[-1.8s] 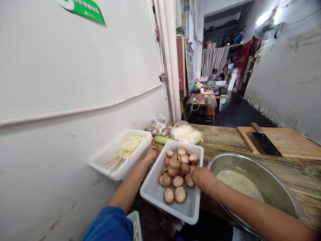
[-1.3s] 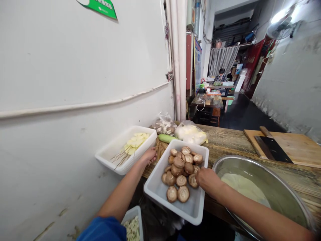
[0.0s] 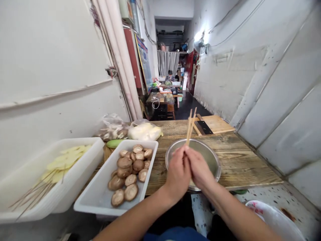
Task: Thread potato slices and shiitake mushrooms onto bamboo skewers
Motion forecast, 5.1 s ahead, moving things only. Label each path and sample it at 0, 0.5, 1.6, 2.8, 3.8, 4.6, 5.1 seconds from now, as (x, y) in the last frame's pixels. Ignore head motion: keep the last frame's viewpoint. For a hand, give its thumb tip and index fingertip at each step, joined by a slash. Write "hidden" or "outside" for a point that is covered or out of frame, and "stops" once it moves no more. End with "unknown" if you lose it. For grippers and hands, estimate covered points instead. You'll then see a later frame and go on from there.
bundle of bamboo skewers: (189, 136) (223, 158) (236, 170) stops
large oval potato slice: hidden hidden (197, 152) (197, 145) (194, 149) (198, 148) (200, 148)
left hand: (187, 155)/(188, 144) (197, 163)/(199, 163) (197, 150)/(196, 150) (196, 147)/(193, 143) (195, 145)/(193, 146) (198, 148)/(195, 146) (198, 149)/(197, 147)
right hand: (184, 146)/(178, 155) (220, 158)/(222, 160) (227, 155)/(225, 156) (217, 190)/(209, 180) (219, 191)/(213, 181) (218, 192)/(211, 183) (216, 188)/(209, 180)

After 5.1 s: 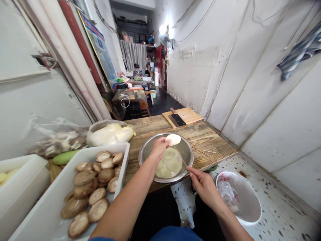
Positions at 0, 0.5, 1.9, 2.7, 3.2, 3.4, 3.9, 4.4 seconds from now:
single bamboo skewer: (185, 163) (185, 163) (185, 159) (191, 162) (200, 172) (219, 165) (189, 175) (189, 174)
large oval potato slice: (174, 139) (174, 139) (172, 140) (181, 147) (170, 140) (171, 138) (172, 136) (174, 137)
left hand: (172, 141)/(171, 139) (172, 141)/(173, 138) (170, 137)/(170, 138) (179, 145)/(179, 146) (171, 139)/(167, 139) (171, 137)/(167, 137) (172, 136)/(169, 134) (173, 136)/(170, 135)
right hand: (190, 172)/(185, 167) (190, 171)/(183, 168) (190, 165)/(185, 163) (196, 169)/(192, 171) (217, 184)/(199, 175) (214, 174)/(206, 174) (179, 159)/(175, 159) (180, 156)/(175, 156)

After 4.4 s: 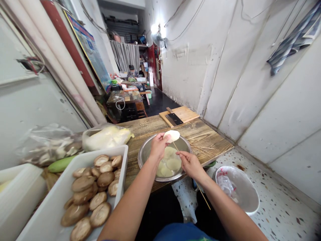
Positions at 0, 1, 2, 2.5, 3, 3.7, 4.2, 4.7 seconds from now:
single bamboo skewer: (189, 171) (187, 168) (186, 162) (186, 159) (185, 152) (193, 153) (192, 160) (194, 163)
large oval potato slice: (172, 136) (175, 138) (176, 138) (173, 138) (180, 140) (196, 155) (194, 163) (197, 166)
left hand: (171, 135)/(168, 135) (173, 136)/(173, 136) (173, 136)/(172, 136) (171, 136)/(170, 136) (180, 139)/(179, 140) (176, 170)/(172, 161) (179, 164)/(170, 162) (167, 147)/(168, 150)
right hand: (179, 154)/(174, 155) (181, 154)/(177, 156) (183, 153)/(179, 158) (185, 157)/(183, 162) (187, 154)/(183, 158) (199, 163)/(195, 168) (199, 172)/(198, 180) (201, 174)/(201, 183)

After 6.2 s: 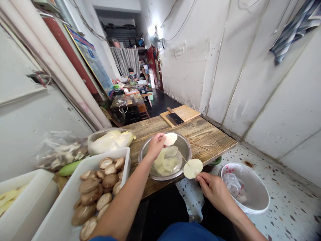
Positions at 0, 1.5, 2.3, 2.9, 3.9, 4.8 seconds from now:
single bamboo skewer: (191, 167) (186, 163) (184, 160) (182, 157) (189, 146) (184, 151)
large oval potato slice: (193, 169) (188, 165) (187, 164) (185, 160) (192, 150) (186, 154)
oval potato slice: (170, 139) (171, 139) (172, 138) (171, 134) (186, 137) (179, 140)
left hand: (167, 136)/(166, 136) (168, 137)/(168, 137) (169, 136)/(168, 135) (168, 132)/(167, 132) (180, 142)/(178, 136) (182, 139)/(181, 140)
right hand: (198, 177)/(200, 188) (193, 175)/(189, 179) (190, 175)/(187, 171) (188, 171)/(185, 175) (194, 160)/(190, 162) (188, 163)/(186, 168)

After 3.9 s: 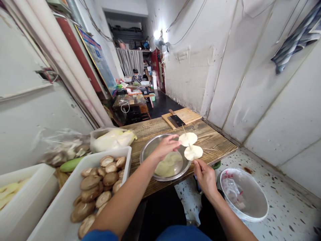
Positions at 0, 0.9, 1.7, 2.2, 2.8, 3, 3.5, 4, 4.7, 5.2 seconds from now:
single bamboo skewer: (191, 149) (185, 153) (193, 148) (194, 152) (196, 155) (196, 156) (193, 160) (194, 159) (192, 162) (189, 163)
large oval potato slice: (194, 153) (187, 156) (195, 153) (196, 156) (199, 160) (199, 161) (196, 164) (197, 163) (195, 166) (193, 167)
oval potato slice: (188, 139) (182, 142) (189, 139) (190, 143) (192, 146) (192, 147) (188, 152) (189, 150) (186, 154) (184, 156)
small potato slice: hidden hidden hidden hidden (175, 151) (175, 148) (174, 143) hidden hidden hidden
left hand: (181, 143)/(180, 138) (184, 141)/(183, 142) (175, 164)/(175, 155) (179, 163)/(175, 157) (178, 151)/(175, 150) (176, 147)/(174, 148) (172, 146)/(174, 144) (177, 154)/(175, 154) (170, 142)/(169, 141) (171, 141)/(165, 135)
right hand: (195, 162)/(191, 164) (189, 165)/(186, 170) (197, 161)/(194, 164) (199, 165)/(195, 168) (202, 169)/(198, 173) (201, 169)/(199, 173) (199, 173)/(198, 179) (199, 171)/(198, 176) (199, 174)/(200, 184) (197, 175)/(198, 185)

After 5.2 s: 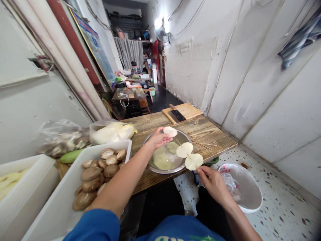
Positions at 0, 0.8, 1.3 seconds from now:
left hand: (172, 135)/(166, 129) (174, 137)/(171, 135) (175, 136)/(171, 135)

